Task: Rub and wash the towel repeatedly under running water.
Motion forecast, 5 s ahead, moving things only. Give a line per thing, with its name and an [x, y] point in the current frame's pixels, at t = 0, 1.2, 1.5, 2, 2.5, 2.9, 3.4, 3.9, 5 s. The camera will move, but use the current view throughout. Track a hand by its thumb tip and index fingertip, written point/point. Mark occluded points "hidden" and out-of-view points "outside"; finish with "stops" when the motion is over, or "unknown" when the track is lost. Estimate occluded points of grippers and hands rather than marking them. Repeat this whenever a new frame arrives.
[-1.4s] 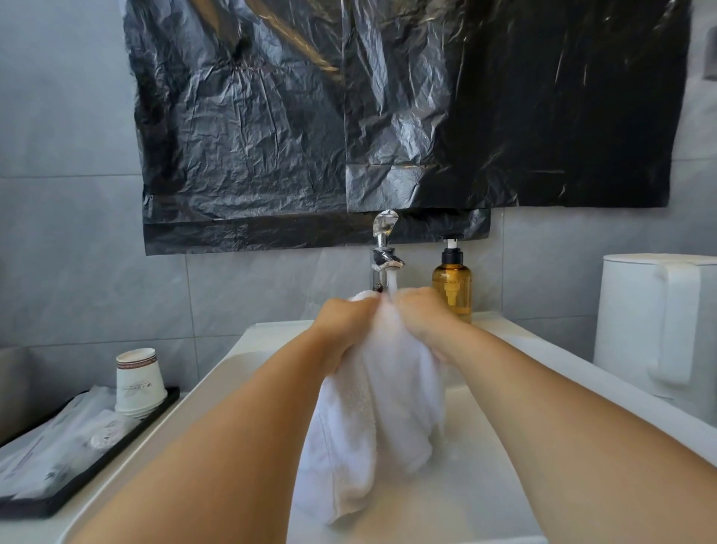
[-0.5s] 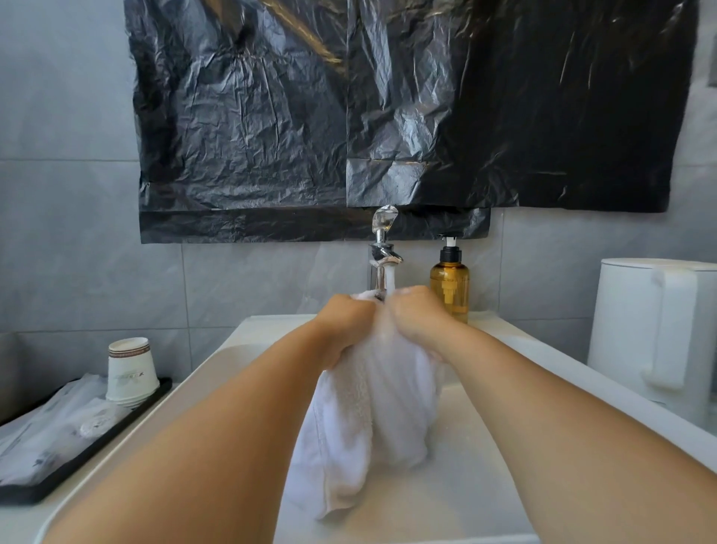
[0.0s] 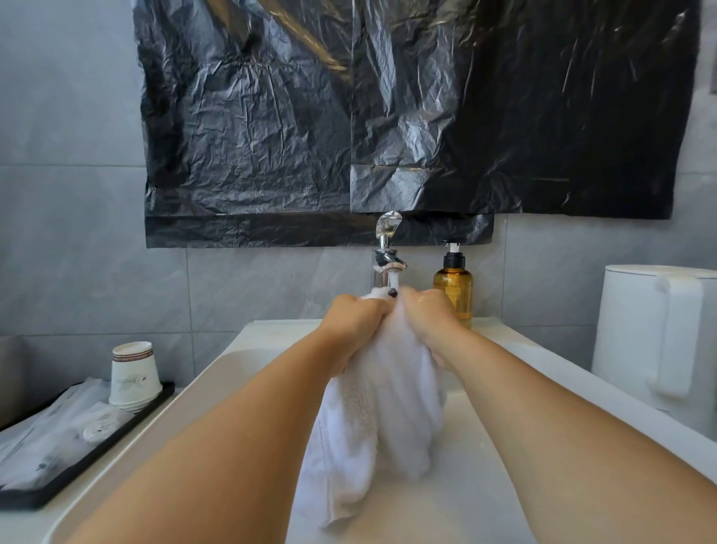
white towel: [375, 404] [378, 402] [381, 407] [379, 401] [382, 405] [382, 409] [375, 413] [383, 416] [377, 426]
left hand: [394, 305]/[396, 320] [392, 329]/[372, 319] [419, 340]/[406, 343] [380, 314]/[368, 315] [372, 327]/[371, 337] [377, 330]/[381, 345] [366, 298]/[363, 311] [387, 344]/[381, 357] [339, 338]/[334, 341]
right hand: [399, 290]/[397, 306] [379, 291]/[387, 313] [422, 284]/[431, 293] [372, 302]/[387, 325] [397, 312]/[397, 330] [399, 314]/[391, 327] [376, 287]/[378, 307] [404, 300]/[411, 314] [405, 404]/[390, 384]

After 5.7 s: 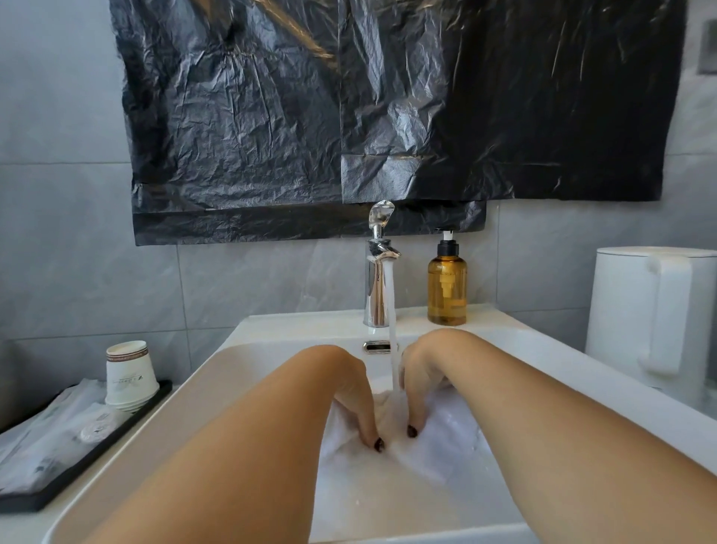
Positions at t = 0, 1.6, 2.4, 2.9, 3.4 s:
white towel: [394, 435] [378, 389] [388, 402] [370, 376] [359, 342]
left hand: [383, 445]/[354, 414] [406, 360]/[403, 353] [415, 365]/[408, 356] [383, 308]/[379, 315] [359, 279]/[348, 284]
right hand: [409, 428]/[409, 399] [385, 339]/[359, 316] [362, 296]/[365, 302] [332, 306]/[342, 324] [343, 359]/[347, 345]

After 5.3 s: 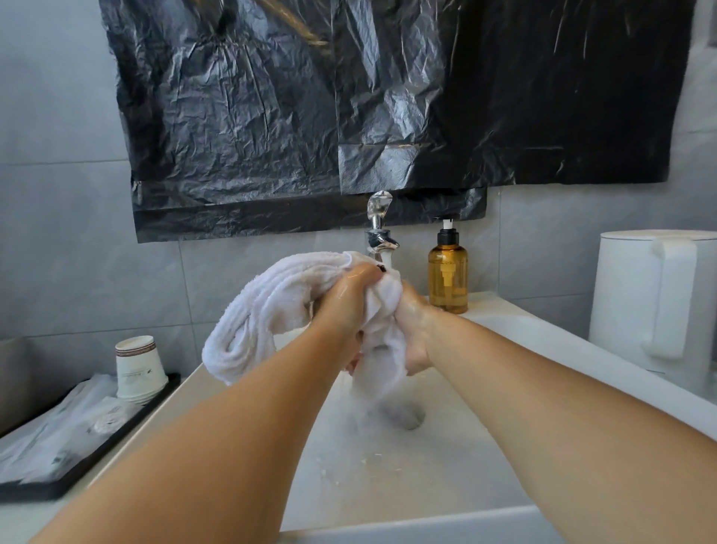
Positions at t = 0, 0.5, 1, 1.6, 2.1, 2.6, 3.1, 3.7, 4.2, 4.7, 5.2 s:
white towel: hidden [299, 297] [414, 383] [395, 427] [398, 426] [390, 378] [432, 333] [435, 402] [404, 306] [389, 239] [386, 393]

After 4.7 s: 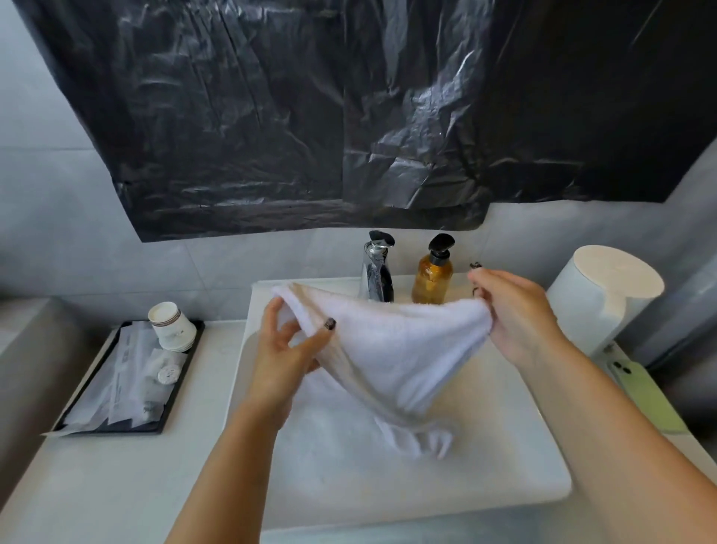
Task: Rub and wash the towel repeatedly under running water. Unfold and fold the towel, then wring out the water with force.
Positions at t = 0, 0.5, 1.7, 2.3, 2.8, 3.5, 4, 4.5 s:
white towel: [387, 353] [371, 409] [359, 409] [388, 363] [390, 393] [385, 417] [393, 361] [400, 315]
left hand: [330, 329]/[301, 292] [306, 404]/[309, 384] [310, 403]/[316, 396] [280, 276]/[273, 274] [275, 358]/[265, 349] [270, 372]/[282, 354] [275, 253]/[280, 228] [259, 246]/[254, 222]
right hand: [466, 280]/[467, 289] [422, 330]/[423, 337] [412, 377]/[428, 384] [493, 269]/[512, 289] [500, 328]/[503, 342] [504, 384]/[505, 386] [520, 323]/[519, 328] [569, 206]/[564, 203]

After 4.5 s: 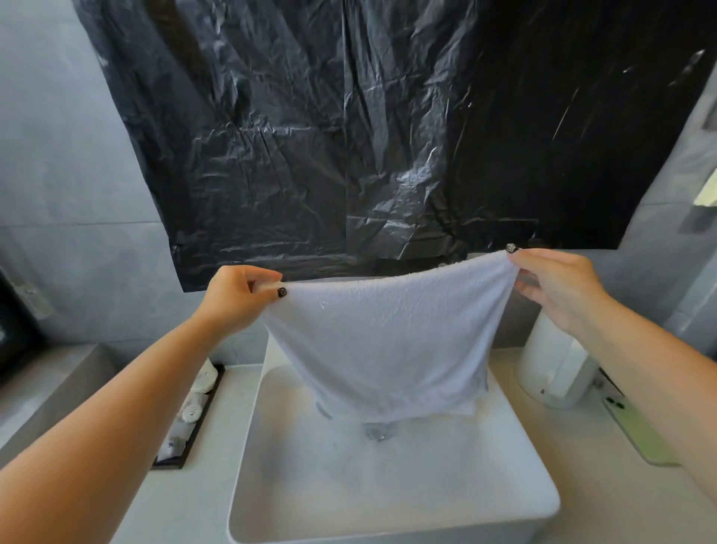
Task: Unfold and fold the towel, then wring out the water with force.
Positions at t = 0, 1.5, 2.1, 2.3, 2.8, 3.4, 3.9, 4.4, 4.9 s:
white towel: [390, 339] [381, 450] [377, 437] [378, 437] [395, 459] [381, 440] [384, 451] [391, 470] [376, 457]
left hand: [283, 287]/[279, 271] [279, 421]/[276, 425] [324, 517]/[330, 462] [295, 523]/[326, 459] [316, 433]/[323, 417] [368, 464]/[368, 410] [369, 456]/[357, 441] [386, 484]/[377, 440] [420, 485]/[408, 427]
right hand: [507, 252]/[505, 251] [487, 415]/[486, 411] [444, 483]/[417, 441] [474, 496]/[434, 464] [441, 423]/[432, 408] [391, 450]/[394, 414] [420, 486]/[409, 438] [422, 486]/[411, 429] [422, 443]/[407, 429]

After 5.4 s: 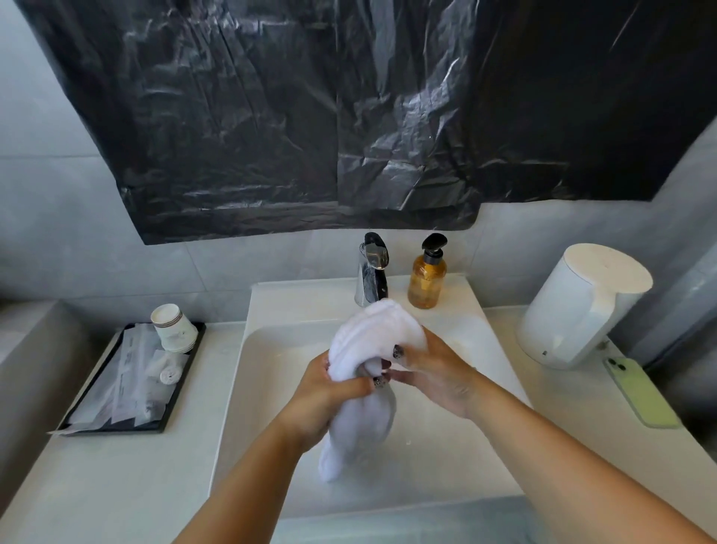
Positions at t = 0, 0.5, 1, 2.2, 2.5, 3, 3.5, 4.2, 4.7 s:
white towel: [367, 376] [379, 399] [384, 420] [371, 377] [378, 348] [374, 383] [382, 421] [401, 420] [376, 404]
left hand: [375, 386]/[376, 363] [412, 399]/[410, 364] [419, 404]/[421, 392] [395, 330]/[394, 323] [430, 331]/[418, 302] [337, 331]/[358, 366] [420, 435]/[413, 427] [365, 411]/[365, 391] [393, 439]/[411, 432]
right hand: [381, 358]/[368, 325] [359, 347]/[348, 315] [337, 356]/[349, 359] [413, 376]/[419, 323] [365, 360]/[386, 328] [397, 358]/[393, 332] [411, 374]/[399, 373] [388, 408]/[385, 398] [425, 367]/[399, 358]

